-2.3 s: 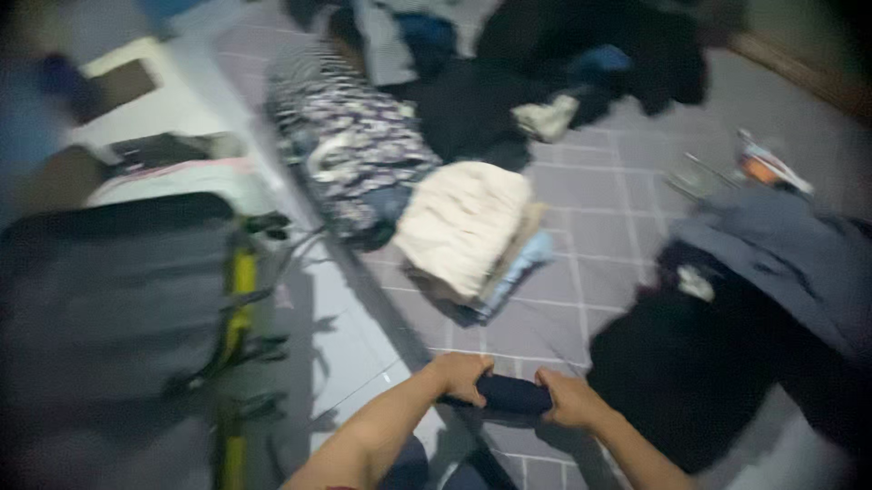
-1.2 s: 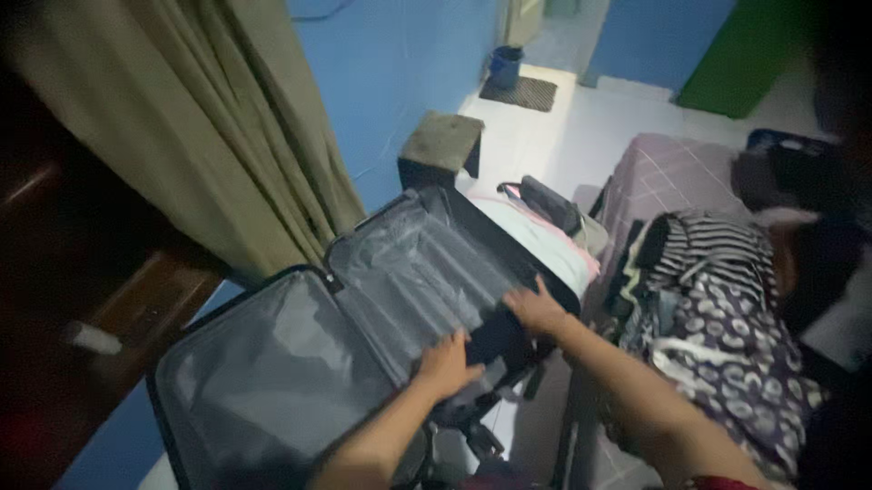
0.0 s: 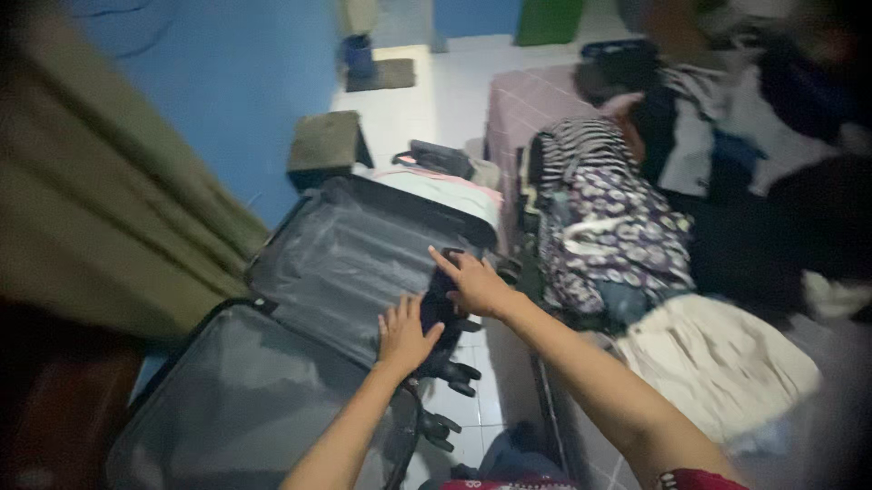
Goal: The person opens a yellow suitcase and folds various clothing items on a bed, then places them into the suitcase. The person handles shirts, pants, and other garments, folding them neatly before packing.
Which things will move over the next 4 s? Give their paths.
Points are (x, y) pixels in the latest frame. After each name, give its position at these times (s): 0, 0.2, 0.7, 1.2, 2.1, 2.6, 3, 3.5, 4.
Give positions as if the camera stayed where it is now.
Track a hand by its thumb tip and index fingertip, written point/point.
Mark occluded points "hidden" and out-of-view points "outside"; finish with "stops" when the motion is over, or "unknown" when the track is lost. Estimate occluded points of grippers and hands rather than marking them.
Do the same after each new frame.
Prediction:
navy blue rolled garment: (437, 310) (491, 228) stops
left hand: (442, 328)/(418, 293) (481, 333)/(457, 286) (635, 383)/(636, 322) outside outside outside outside outside outside
right hand: (453, 299)/(432, 248) (492, 308)/(482, 259) (640, 376)/(663, 317) outside outside outside outside outside outside

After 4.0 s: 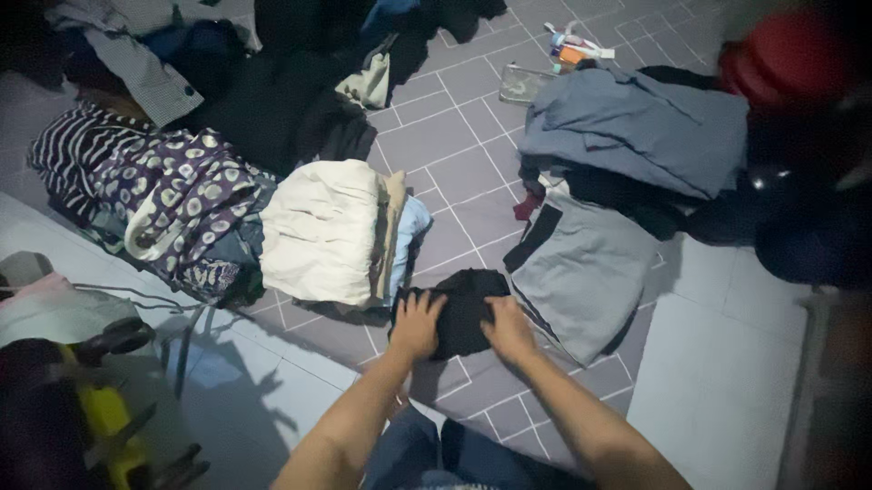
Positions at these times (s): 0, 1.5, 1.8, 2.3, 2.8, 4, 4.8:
plain black shorts: (461, 313) (447, 333) (445, 329) (452, 333) (446, 337) (472, 384) (491, 373)
light gray shorts with black waistband: (583, 276) (583, 276) (583, 276) (583, 276) (583, 276) (583, 276) (570, 293)
left hand: (431, 330)/(440, 292) (441, 408)/(440, 371) (427, 394)/(428, 370) (428, 375)/(438, 335) (421, 384)/(424, 357) (434, 396)/(457, 376) (478, 342)/(480, 321)
right hand: (481, 320)/(487, 295) (488, 363)/(486, 341) (475, 391)/(461, 348) (473, 354)/(476, 339) (476, 374)/(464, 353) (499, 409)/(493, 394) (590, 333)/(591, 344)

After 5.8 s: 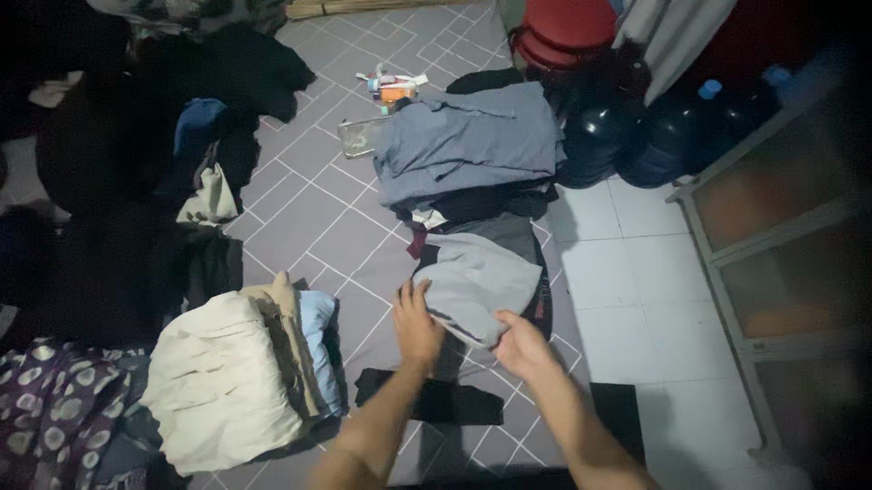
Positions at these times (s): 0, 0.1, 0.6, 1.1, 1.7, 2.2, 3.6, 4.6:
light gray shorts with black waistband: (477, 283) (479, 282) (462, 269) (457, 316) (457, 316) (451, 319) (439, 305) (431, 305)
left hand: (437, 322)/(429, 283) (426, 297)/(425, 272) (412, 319)/(415, 297) (417, 350)/(430, 335) (459, 387)/(457, 344) (422, 352)/(423, 340) (420, 335)/(420, 303) (416, 339)/(411, 298)
right hand: (498, 313)/(486, 307) (508, 300)/(497, 293) (524, 293)/(520, 279) (511, 363)/(499, 329) (494, 332)/(505, 316) (489, 340)/(485, 315) (465, 326)/(459, 306) (459, 320)/(449, 291)

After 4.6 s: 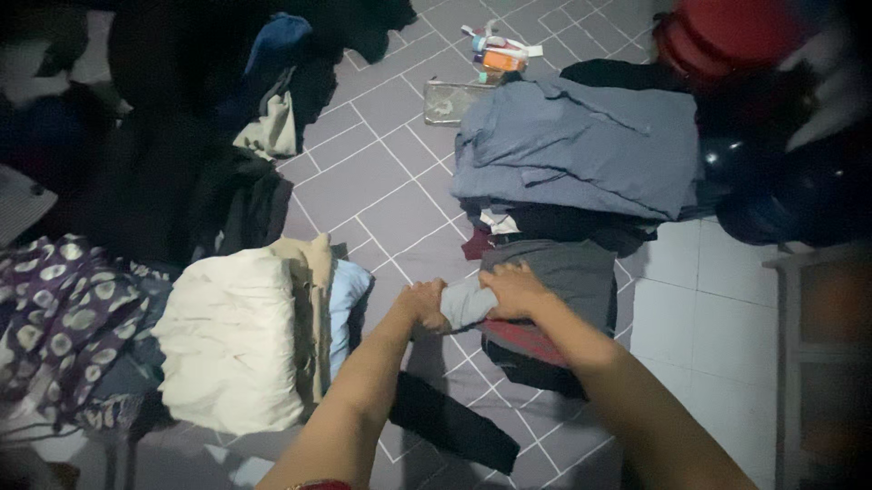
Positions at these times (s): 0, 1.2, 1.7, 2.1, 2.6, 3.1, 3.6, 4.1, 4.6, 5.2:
plain black shorts: (450, 425) (450, 425) hidden hidden hidden hidden (400, 367) (414, 375) outside outside
light gray shorts with black waistband: (466, 304) outside outside outside outside outside stops
left hand: (442, 331)/(442, 287) outside outside outside outside outside (375, 379)/(378, 344) (386, 373)/(392, 351) outside outside
right hand: (490, 321)/(484, 288) outside outside outside outside (277, 370)/(243, 359) (425, 380)/(431, 329) (440, 382)/(431, 346) (239, 421)/(194, 409) outside

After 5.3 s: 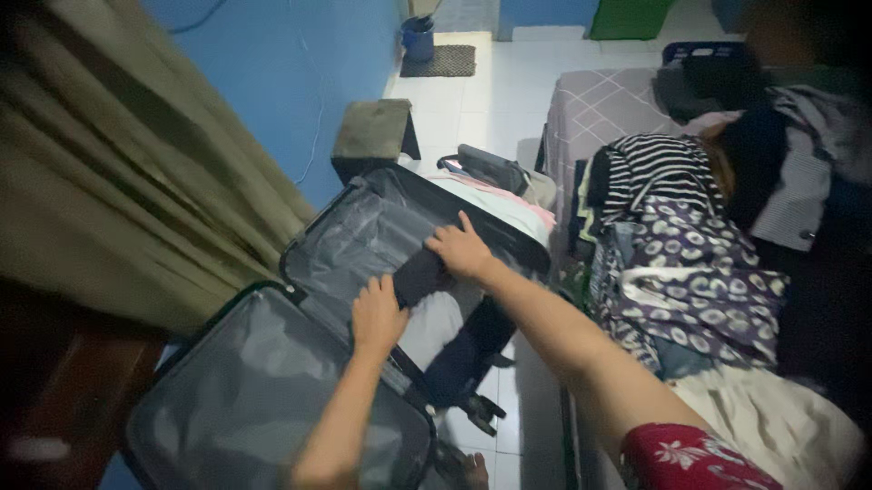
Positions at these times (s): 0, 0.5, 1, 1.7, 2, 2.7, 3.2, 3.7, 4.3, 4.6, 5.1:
plain black shorts: (420, 276) (424, 293) (481, 284) stops
left hand: (407, 310)/(387, 279) (416, 320)/(390, 302) (467, 318)/(455, 284) outside outside outside outside outside outside outside outside
right hand: (444, 253)/(429, 245) (441, 286)/(428, 270) (504, 319)/(504, 283) outside outside outside outside outside outside outside outside

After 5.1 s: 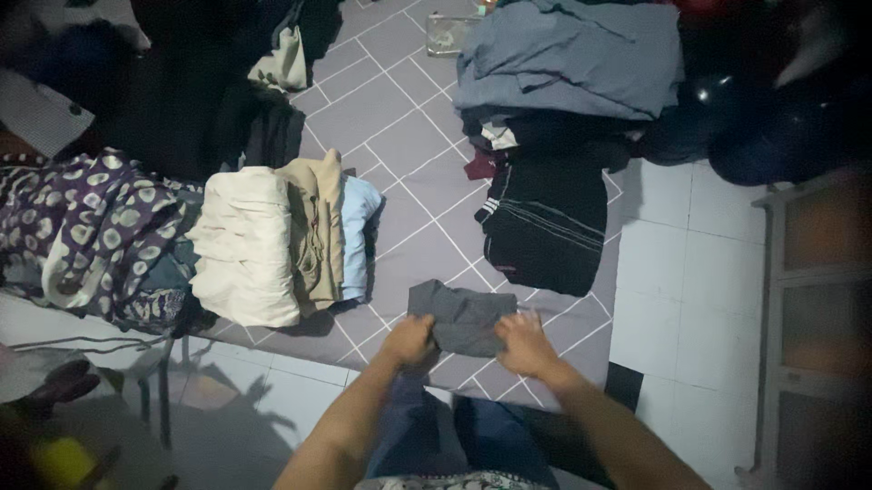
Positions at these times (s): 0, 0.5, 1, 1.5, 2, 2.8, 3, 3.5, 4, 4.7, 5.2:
dark gray shorts with red waistband: (465, 321) (459, 315) (462, 327) (451, 326) (162, 422) outside outside outside outside hidden hidden
left hand: (433, 345)/(429, 327) (435, 334)/(441, 314) (436, 342)/(448, 310) (425, 337)/(433, 305) (222, 432)/(172, 396) outside outside outside (34, 441)/outside (433, 279)/(446, 245) (467, 278)/(486, 243)
right hand: (500, 357)/(498, 329) (483, 319)/(486, 299) (486, 357)/(485, 311) (490, 336)/(476, 299) (268, 331)/(230, 318) outside outside outside (33, 416)/outside (469, 285)/(477, 237) (501, 280)/(497, 251)

